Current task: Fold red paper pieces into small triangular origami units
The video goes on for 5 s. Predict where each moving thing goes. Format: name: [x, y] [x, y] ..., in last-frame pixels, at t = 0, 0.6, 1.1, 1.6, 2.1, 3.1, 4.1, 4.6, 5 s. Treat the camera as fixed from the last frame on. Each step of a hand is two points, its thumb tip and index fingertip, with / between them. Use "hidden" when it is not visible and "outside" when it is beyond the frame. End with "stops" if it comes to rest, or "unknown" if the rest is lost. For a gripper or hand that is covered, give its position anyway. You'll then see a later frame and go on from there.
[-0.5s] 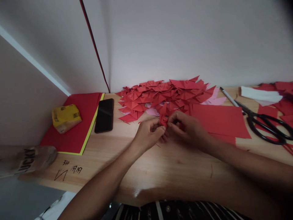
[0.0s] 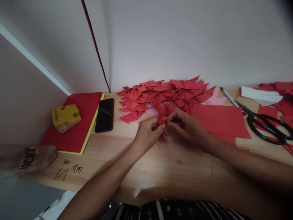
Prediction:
left hand: [167, 125]/[167, 127] [166, 125]/[166, 129] [167, 124]/[164, 128] [168, 125]/[166, 128] [169, 125]/[165, 130] [170, 126]/[167, 134] [170, 124]/[165, 133] [169, 123]/[162, 133] [169, 124]/[165, 131]
right hand: [169, 124]/[170, 124] [168, 125]/[172, 129] [168, 125]/[169, 131] [170, 126]/[169, 133] [170, 126]/[170, 133] [168, 127]/[166, 137] [169, 127]/[165, 137] [169, 126]/[172, 133] [170, 127]/[165, 135]

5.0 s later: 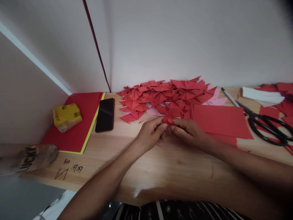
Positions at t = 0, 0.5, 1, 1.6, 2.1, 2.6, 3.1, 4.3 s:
left hand: [169, 125]/[166, 132] [169, 124]/[166, 131] [168, 123]/[159, 121] [167, 124]/[162, 119] [165, 123]/[163, 122] [168, 124]/[164, 123] [170, 126]/[165, 126] [172, 127]/[166, 123]
right hand: [170, 127]/[166, 135] [169, 127]/[167, 136] [170, 124]/[178, 131] [170, 124]/[177, 132] [170, 125]/[178, 132] [170, 123]/[176, 132] [169, 121]/[176, 132] [171, 125]/[180, 132]

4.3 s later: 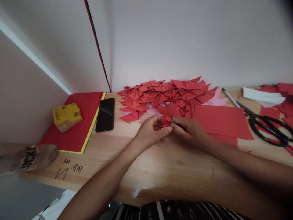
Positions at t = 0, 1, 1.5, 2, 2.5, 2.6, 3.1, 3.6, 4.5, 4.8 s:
left hand: [172, 127]/[166, 123] [166, 130]/[165, 128] [167, 130]/[167, 128] [167, 128]/[165, 131] [165, 128]/[162, 132] [165, 127]/[162, 132] [166, 128]/[166, 133] [166, 127]/[162, 135] stops
right hand: [171, 125]/[180, 132] [169, 129]/[174, 136] [171, 128]/[172, 136] [171, 127]/[174, 134] [171, 128]/[172, 134] [171, 127]/[172, 134] [170, 128]/[172, 134] [170, 127]/[174, 133] [169, 128]/[177, 134] [170, 129]/[175, 135]

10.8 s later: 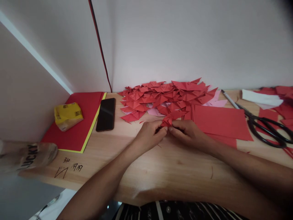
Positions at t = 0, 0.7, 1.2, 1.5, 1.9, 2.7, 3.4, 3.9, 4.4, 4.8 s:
red folded origami piece: [168, 120] [169, 120] [169, 120] [168, 120] [169, 121] [171, 129] [171, 129] [171, 123] [171, 120] [172, 121]
left hand: [165, 128]/[164, 135] [166, 127]/[163, 135] [167, 126]/[163, 135] [163, 127]/[161, 136] [167, 127]/[162, 135] [162, 131]/[157, 138] [160, 127]/[165, 128] [154, 119]/[157, 124] [154, 117]/[158, 125] [170, 127]/[167, 131]
right hand: [170, 129]/[178, 135] [171, 129]/[181, 135] [171, 128]/[179, 135] [171, 129]/[178, 136] [170, 129]/[180, 135] [178, 117]/[172, 129] [170, 124]/[171, 131] [172, 119]/[176, 127] [175, 115]/[179, 125] [174, 115]/[176, 124]

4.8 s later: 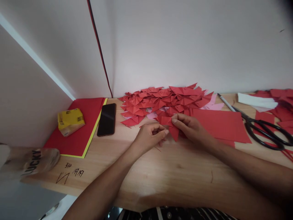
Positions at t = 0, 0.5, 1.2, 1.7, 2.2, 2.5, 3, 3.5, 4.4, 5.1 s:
red folded origami piece: [170, 125] [166, 123] [164, 125] [165, 126] [164, 128] [165, 130] [166, 131] [165, 129] [165, 124] [161, 123]
left hand: [168, 131]/[166, 135] [167, 129]/[164, 132] [162, 127]/[163, 129] [163, 128]/[163, 130] [163, 128]/[165, 126] [163, 129]/[168, 127] [163, 130]/[166, 131] [160, 129]/[163, 131] [163, 126]/[164, 128] [161, 125]/[162, 134]
right hand: [172, 119]/[175, 127] [169, 124]/[168, 117] [168, 127]/[167, 124] [168, 127]/[167, 127] [168, 128]/[167, 129] [170, 128]/[168, 130] [169, 129]/[170, 132] [170, 128]/[168, 128] [171, 126]/[169, 125] [170, 129]/[165, 129]

